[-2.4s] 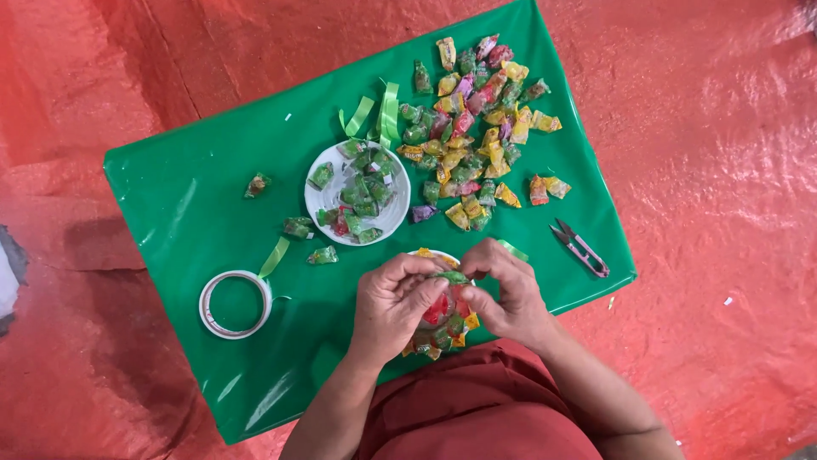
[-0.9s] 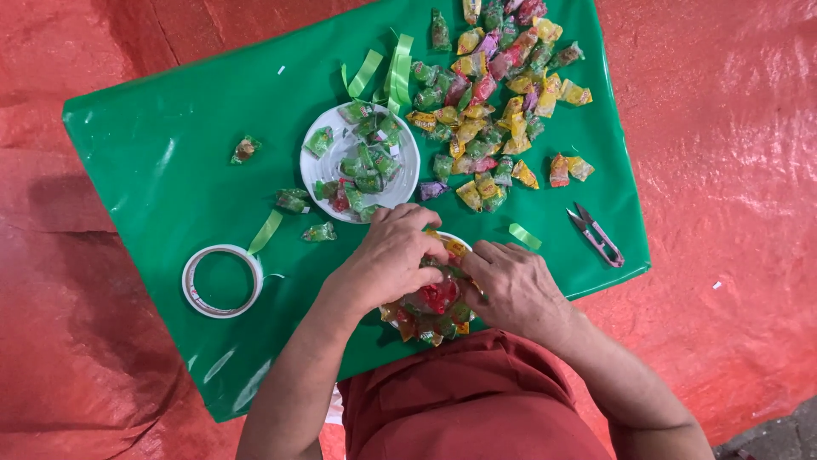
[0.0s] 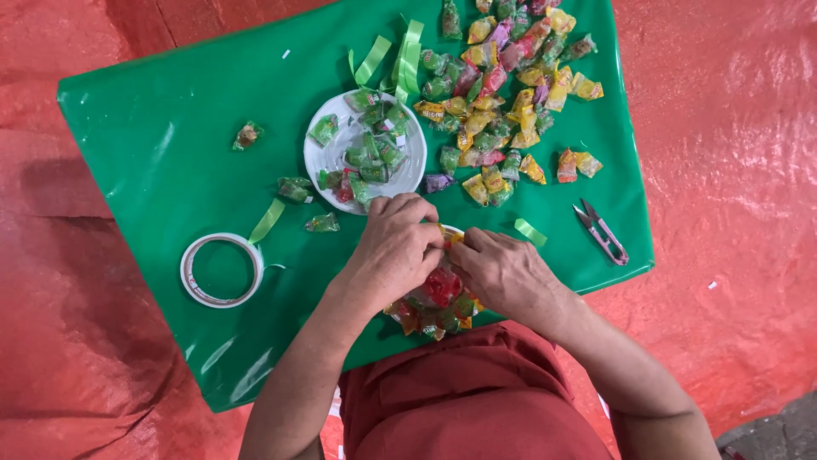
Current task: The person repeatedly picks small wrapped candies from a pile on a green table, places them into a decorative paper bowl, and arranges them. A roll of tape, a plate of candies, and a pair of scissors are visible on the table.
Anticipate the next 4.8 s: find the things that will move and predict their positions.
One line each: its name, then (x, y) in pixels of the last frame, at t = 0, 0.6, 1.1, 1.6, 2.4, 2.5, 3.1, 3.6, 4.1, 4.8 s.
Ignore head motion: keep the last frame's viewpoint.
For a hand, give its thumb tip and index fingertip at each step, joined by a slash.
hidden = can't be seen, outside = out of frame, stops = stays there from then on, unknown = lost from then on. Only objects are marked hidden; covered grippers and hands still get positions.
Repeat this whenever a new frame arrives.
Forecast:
green wrapped candy: hidden hidden (452, 260) (454, 258) (469, 282) stops
green wrapped candy: (544, 121) (544, 121) (544, 121) (544, 121) (544, 121) (544, 121) (544, 121) (544, 121) (542, 120) (521, 249)
left hand: (438, 248)/(436, 250) (441, 247)/(438, 251) (441, 256)/(440, 253) (430, 258)/(433, 249) (394, 255)/(395, 225) (385, 259)/(381, 226) (361, 304)/(349, 268) (370, 310)/(350, 272) (348, 317)/(333, 288) (436, 317)/(437, 292)
right hand: (459, 263)/(462, 264) (457, 267)/(460, 265) (460, 273)/(466, 261) (455, 268)/(465, 261) (524, 293)/(519, 262) (519, 312)/(516, 274) (513, 301)/(513, 254) (505, 292)/(507, 241) (558, 128)/(556, 115) (526, 263)/(517, 241)

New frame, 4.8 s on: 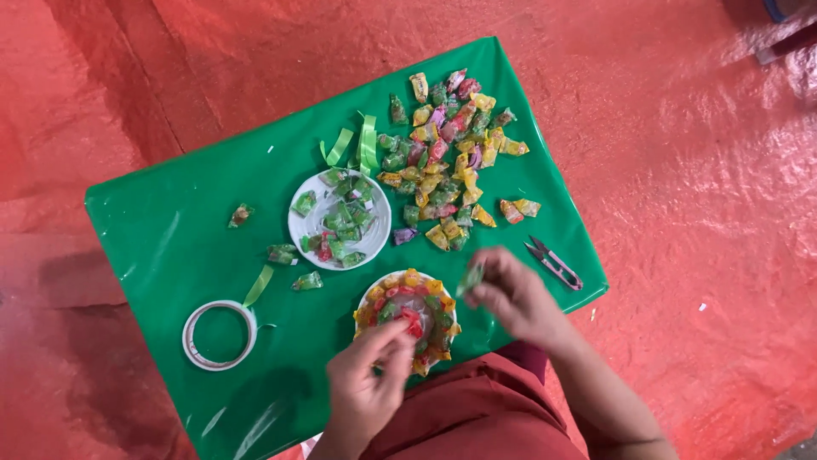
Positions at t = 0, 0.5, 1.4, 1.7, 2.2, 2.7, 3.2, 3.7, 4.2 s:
green wrapped candy: (471, 280) (461, 314) (398, 301) (398, 303) (402, 298) hidden hidden hidden (401, 297)
left hand: (406, 348)/(404, 325) (443, 319)/(446, 305) (391, 314)/(392, 311) (392, 313)/(392, 313) (387, 306)/(399, 296) (392, 316)/(396, 307) (395, 318)/(392, 307) (394, 311)/(391, 307) (362, 317)/(369, 301)
right hand: (478, 292)/(469, 274) (477, 318)/(469, 311) (401, 305)/(416, 303) (400, 306)/(414, 305) (418, 294)/(414, 287) (409, 303)/(406, 296) (409, 302)/(401, 295) (413, 303)/(402, 295) (455, 295)/(437, 280)

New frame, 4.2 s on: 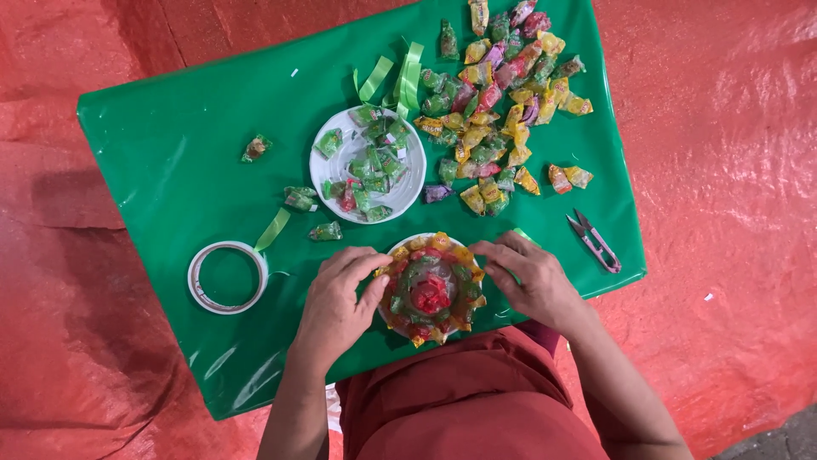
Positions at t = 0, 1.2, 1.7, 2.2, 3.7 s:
left hand: (384, 277)/(393, 261) (412, 276)/(416, 262) (416, 278)/(417, 267) (407, 271)/(412, 256) (413, 260)/(417, 246)
right hand: (487, 264)/(469, 246) (437, 261)/(431, 261) (439, 257)/(436, 260) (438, 266)/(438, 255) (451, 100)/(434, 91)

